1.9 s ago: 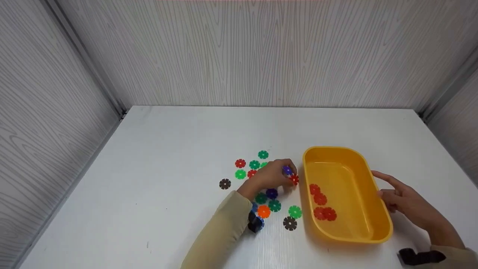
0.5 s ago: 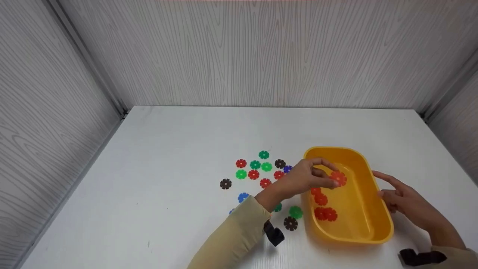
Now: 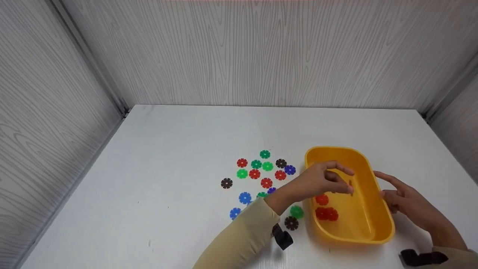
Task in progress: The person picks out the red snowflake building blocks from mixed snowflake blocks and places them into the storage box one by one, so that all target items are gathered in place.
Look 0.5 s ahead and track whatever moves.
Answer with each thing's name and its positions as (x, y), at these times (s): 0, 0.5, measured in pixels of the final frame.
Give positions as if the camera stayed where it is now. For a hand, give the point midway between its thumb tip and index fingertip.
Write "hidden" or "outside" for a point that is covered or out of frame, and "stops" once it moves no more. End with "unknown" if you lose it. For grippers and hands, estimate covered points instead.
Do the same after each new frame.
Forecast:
red snowflake block: (351, 187) (355, 211)
left hand: (348, 179) (332, 173)

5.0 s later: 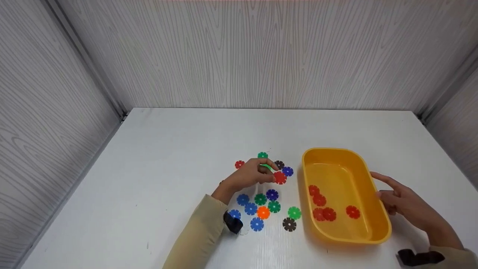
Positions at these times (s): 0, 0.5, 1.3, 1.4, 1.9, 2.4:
red snowflake block: (279, 178) (297, 176) (337, 185) (341, 186) (348, 194) (344, 198)
left hand: (274, 171) (294, 171) (331, 180) (335, 183) (342, 190) (341, 189)

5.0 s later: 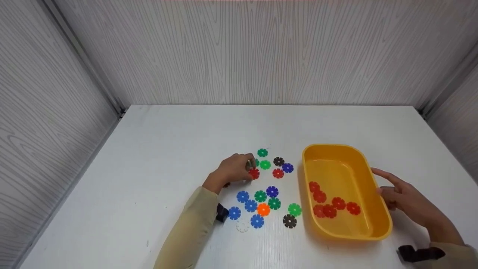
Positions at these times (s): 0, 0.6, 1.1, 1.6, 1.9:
red snowflake block: (254, 173) (256, 175) (260, 167) (262, 162) (272, 160)
left hand: (252, 170) (255, 172) (259, 163) (261, 158) (269, 156)

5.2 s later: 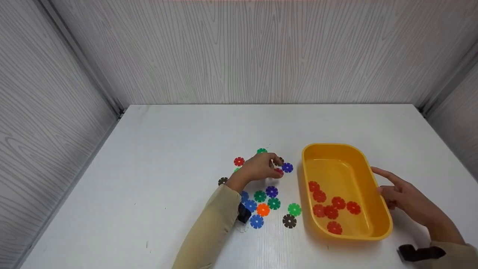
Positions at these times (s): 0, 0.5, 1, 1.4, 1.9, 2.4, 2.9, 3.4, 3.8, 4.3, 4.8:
red snowflake block: (278, 173) (278, 173) (278, 173) (276, 174) (276, 173) (274, 173) (276, 165) (291, 165) (321, 175) (355, 191) (354, 200)
left hand: (279, 167) (275, 170) (275, 171) (275, 171) (275, 171) (273, 171) (276, 162) (290, 162) (319, 172) (351, 186) (352, 197)

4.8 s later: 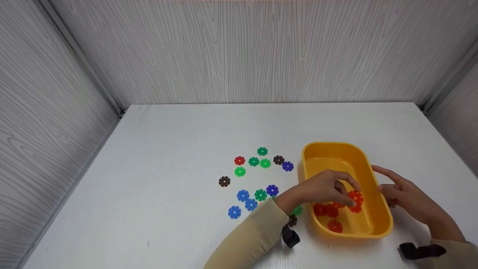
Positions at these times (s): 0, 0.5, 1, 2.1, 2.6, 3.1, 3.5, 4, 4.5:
red snowflake block: (355, 198) (360, 225) stops
left hand: (352, 196) (346, 191) (300, 158) (244, 150) (237, 156) (237, 157) (237, 157) (238, 156) (233, 152)

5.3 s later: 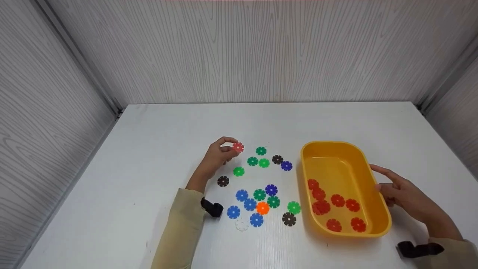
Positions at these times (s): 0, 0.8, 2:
red snowflake block: (238, 147) (292, 167) (342, 188)
left hand: (235, 143) (290, 162) (339, 182)

